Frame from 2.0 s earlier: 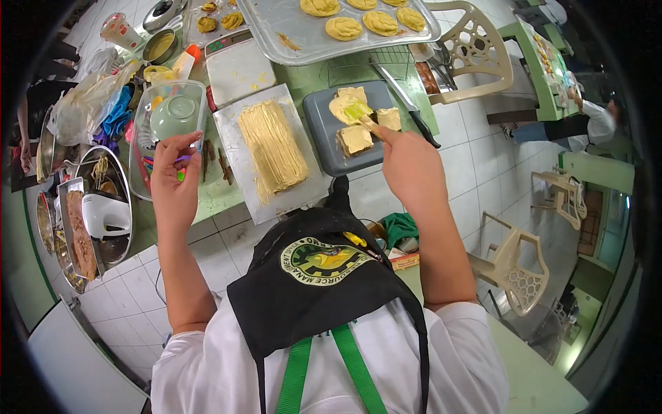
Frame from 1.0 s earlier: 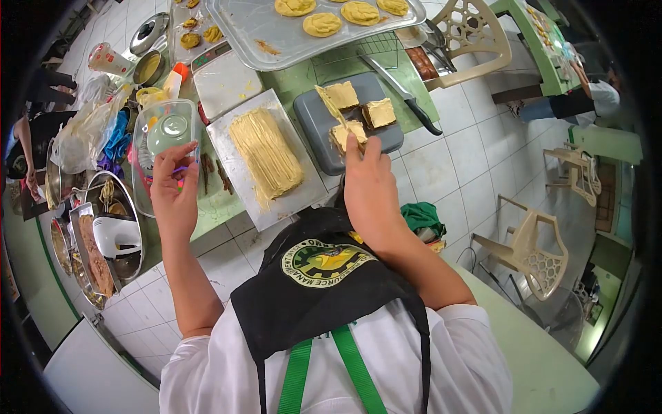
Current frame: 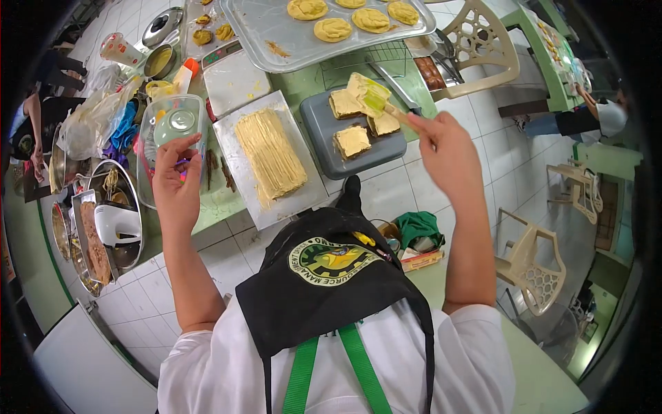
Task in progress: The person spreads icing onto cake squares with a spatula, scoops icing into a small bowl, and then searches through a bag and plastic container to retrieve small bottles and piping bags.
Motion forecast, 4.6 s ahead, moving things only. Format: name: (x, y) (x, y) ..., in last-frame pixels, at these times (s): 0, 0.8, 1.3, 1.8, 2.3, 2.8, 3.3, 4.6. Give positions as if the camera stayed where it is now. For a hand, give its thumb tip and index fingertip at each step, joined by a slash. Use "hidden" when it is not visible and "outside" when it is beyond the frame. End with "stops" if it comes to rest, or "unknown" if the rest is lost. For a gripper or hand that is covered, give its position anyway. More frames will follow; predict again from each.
green spatula with wooden handle: (393, 110) (394, 81) (396, 76) (403, 81) (410, 147) (383, 179) (391, 184) (377, 172)
left hand: (197, 156)/(198, 136) (214, 156)/(212, 136) (236, 157)/(231, 137) (250, 167)/(245, 144) (232, 204)/(228, 184) (216, 227)/(214, 207) (218, 228)/(218, 210) (215, 225)/(213, 206)
right hand: (427, 137)/(413, 118) (433, 83)/(415, 74) (430, 79)/(415, 70) (435, 84)/(421, 75) (435, 163)/(427, 149) (390, 202)/(391, 192) (398, 211)/(399, 196) (387, 200)/(384, 185)

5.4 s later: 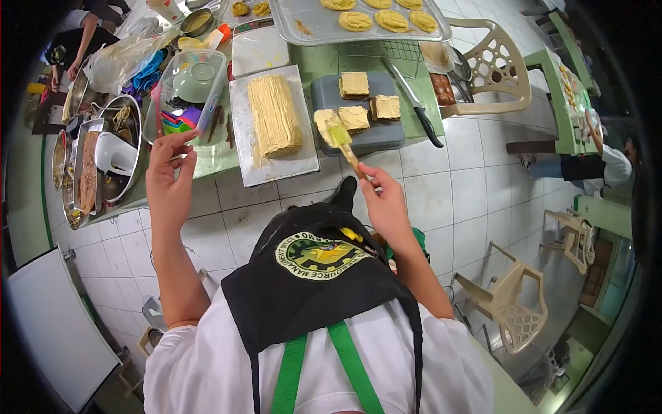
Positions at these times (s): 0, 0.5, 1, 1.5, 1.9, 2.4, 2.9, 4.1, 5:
green spatula with wooden handle: (348, 152) (355, 160) (351, 161) (347, 150) (345, 152) (347, 162) (380, 164) (416, 142) (427, 140)
left hand: (193, 152)/(196, 132) (176, 166)/(176, 148) (167, 177)/(166, 159) (163, 181)/(162, 163) (159, 183)/(158, 166) (157, 189)/(154, 171) (159, 190)/(156, 171) (268, 191)/(270, 172) (277, 197)/(277, 175)
right hand: (364, 181)/(362, 166) (367, 189)/(366, 174) (361, 189)/(360, 175) (355, 177)/(354, 163) (353, 179)/(352, 166) (359, 189)/(358, 174) (390, 190)/(390, 176) (430, 170)/(426, 153) (446, 158)/(440, 145)

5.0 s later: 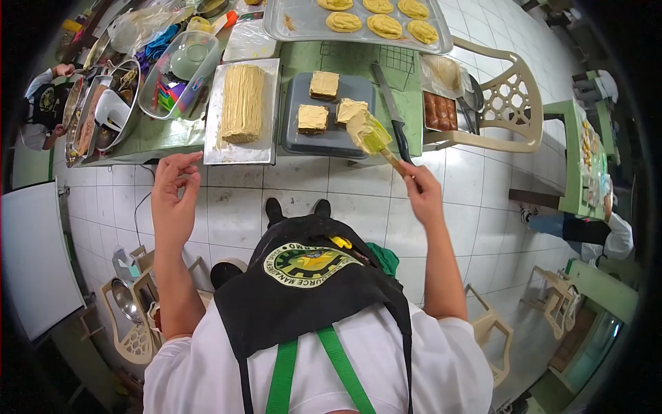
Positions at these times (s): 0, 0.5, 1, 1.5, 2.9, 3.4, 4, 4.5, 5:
green spatula with wooden handle: (388, 154) (388, 107) (390, 106) (387, 113) (355, 175) (348, 153) (245, 122) (220, 74) (270, 24)
left hand: (195, 174)/(199, 154) (183, 188)/(185, 170) (181, 188)/(181, 170) (173, 179)/(174, 160) (206, 210)/(213, 198) (200, 202)/(208, 190) (174, 172)/(182, 158) (230, 91)/(223, 57) (138, 107)/(132, 95)
right hand: (407, 178)/(401, 162) (411, 122)/(403, 110) (413, 117)/(406, 108) (412, 128)/(406, 118) (355, 207)/(357, 187) (337, 193)/(348, 164) (225, 144)/(238, 120) (215, 98)/(201, 79) (260, 19)/(277, 25)

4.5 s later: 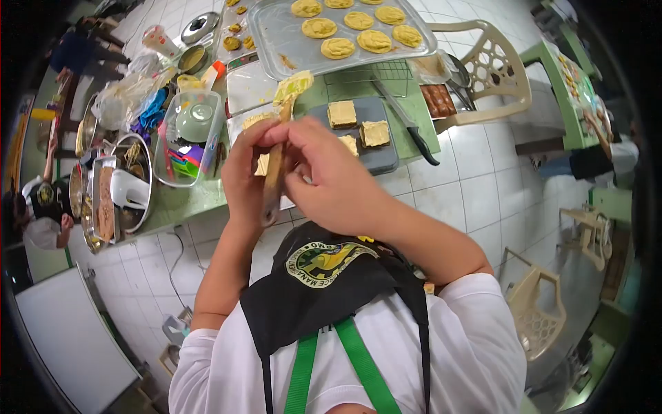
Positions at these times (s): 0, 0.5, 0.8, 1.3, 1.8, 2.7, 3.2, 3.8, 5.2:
green spatula with wooden handle: (279, 140) (303, 71) (299, 86) (295, 83) (295, 83) (404, 107) (394, 108) (393, 97) (100, 251)
left hand: (288, 152)/(270, 120) (173, 185)/(161, 174) (157, 194)/(150, 184) (158, 188)/(152, 179) (157, 195)/(151, 186) (293, 102)/(293, 90) (308, 102)/(304, 94) (300, 107)/(298, 99) (106, 391)/(94, 391)
right hand: (289, 167)/(268, 151) (275, 70)/(293, 72) (272, 92)/(280, 87) (267, 86)/(272, 83) (268, 85)/(271, 78) (412, 95)/(411, 97) (401, 96)/(402, 97) (409, 86)/(407, 86) (88, 271)/(86, 268)

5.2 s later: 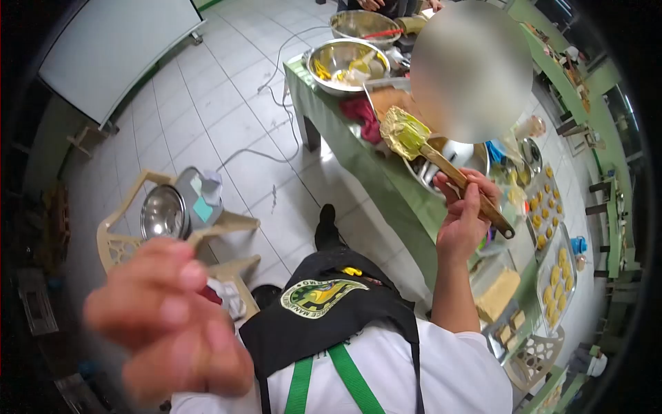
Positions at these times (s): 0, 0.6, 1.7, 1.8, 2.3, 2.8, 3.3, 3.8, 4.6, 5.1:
green spatula with wooden handle: (445, 167) (317, 24) (340, 32) (339, 29) (339, 29) (339, 29) (339, 29) (339, 29) (338, 30) (387, 14)
small pale green bowl: (505, 222) (505, 222) (505, 222) (505, 222) (505, 222) (502, 219) (493, 215) (419, 33) (278, 43) (298, 36)
left hand: (226, 338)/(189, 331) (289, 31)/(297, 32) (326, 26)/(328, 26) (327, 23)/(327, 17) (435, 56)/(444, 58) (519, 186)/(526, 197) (521, 211)/(532, 218) (408, 24)/(403, 9) (261, 21)/(266, 24) (289, 13)/(291, 16)
right hand: (474, 186)/(471, 176) (299, 36)/(299, 22) (338, 154)/(349, 148) (337, 180)/(347, 175) (388, 264)/(399, 257) (450, 306)/(457, 301) (495, 279)/(498, 271) (498, 177)/(497, 168) (344, 23)/(338, 18) outside/(382, 3)

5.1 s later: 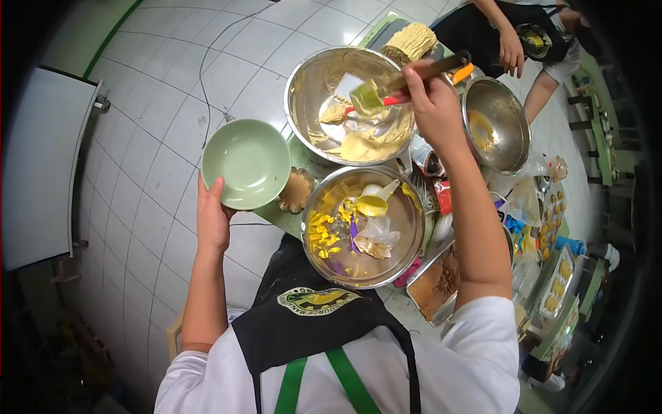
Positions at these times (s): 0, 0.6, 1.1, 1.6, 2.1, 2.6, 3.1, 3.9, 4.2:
green spatula with wooden handle: (401, 82) (398, 123) (384, 127) (395, 115) (339, 199) (408, 130) (394, 146) (394, 140) (336, 210)
small pale green bowl: (246, 164) (279, 105) (283, 104) (251, 99) (273, 120) (255, 135) (262, 131) (268, 128) (280, 126)
left hand: (217, 176)/(218, 159) (258, 124)/(259, 109) (265, 127)/(261, 109) (229, 111)/(231, 101) (242, 119)/(254, 116) (218, 134)/(232, 128) (228, 134)/(237, 128) (237, 134)/(246, 127) (240, 117)/(267, 120)
right hand: (406, 71)/(400, 74) (397, 112)/(396, 117) (387, 114)/(383, 118) (425, 114)/(413, 110) (338, 229)/(341, 222) (415, 119)/(411, 122) (404, 131)/(398, 136) (419, 140)/(411, 138) (336, 245)/(331, 234)

